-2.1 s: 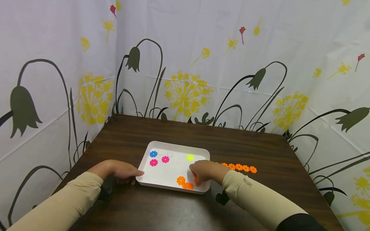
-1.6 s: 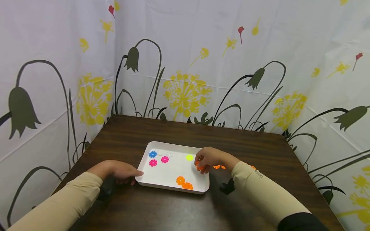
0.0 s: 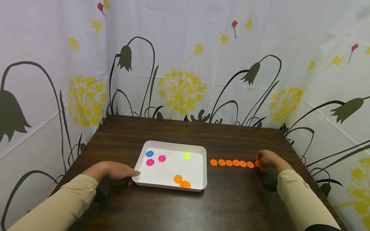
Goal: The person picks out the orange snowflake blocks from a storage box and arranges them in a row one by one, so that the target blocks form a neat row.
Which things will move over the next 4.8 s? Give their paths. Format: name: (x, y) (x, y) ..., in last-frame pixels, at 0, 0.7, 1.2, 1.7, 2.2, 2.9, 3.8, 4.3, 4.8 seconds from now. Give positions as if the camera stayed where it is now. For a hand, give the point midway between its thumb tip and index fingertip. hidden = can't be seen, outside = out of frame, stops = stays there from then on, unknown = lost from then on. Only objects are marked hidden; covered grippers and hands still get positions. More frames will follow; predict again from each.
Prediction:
orange snowflake block: (178, 179) (178, 179) (178, 179) (178, 179) (178, 179) (179, 170) (208, 151) (240, 151) (263, 161)
right hand: (249, 161) (242, 150) (211, 144) (178, 157) (169, 173) (171, 169) (199, 150) (229, 148) (254, 159)

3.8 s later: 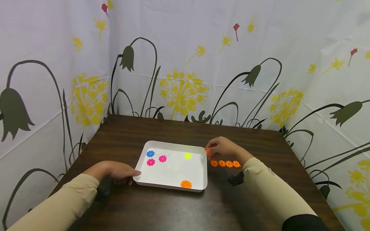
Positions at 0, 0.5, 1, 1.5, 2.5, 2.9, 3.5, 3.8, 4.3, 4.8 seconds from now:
orange snowflake block: (209, 152) (240, 152) (263, 162) (264, 165) stops
orange snowflake block: (187, 184) (187, 184) (187, 184) (187, 184) (187, 184) (187, 184) (187, 183) (187, 183) (190, 169) (206, 154)
right hand: (199, 150) (230, 149) (254, 160) (256, 163) (204, 143) (182, 157) (178, 180) (180, 181) (179, 167) (196, 153)

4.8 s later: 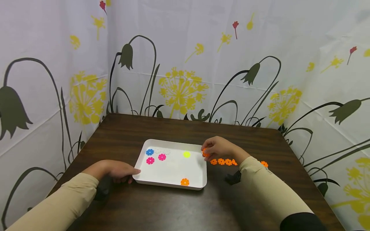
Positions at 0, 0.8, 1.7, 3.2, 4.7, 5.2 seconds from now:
orange snowflake block: (206, 152) (264, 155) (270, 164) stops
orange snowflake block: (185, 182) (185, 182) (185, 182) (185, 182) (180, 173) (194, 159)
right hand: (196, 151) (253, 153) (262, 157) (176, 170) (173, 175) (185, 160)

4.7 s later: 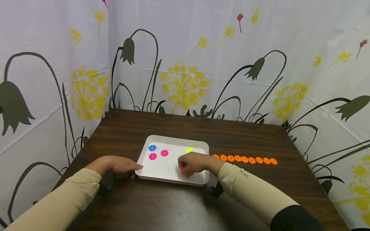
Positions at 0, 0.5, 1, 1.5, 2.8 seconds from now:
orange snowflake block: (182, 169) (196, 156) (233, 144) (264, 151) (279, 160)
right hand: (175, 171) (186, 156) (222, 143) (253, 149) (272, 155)

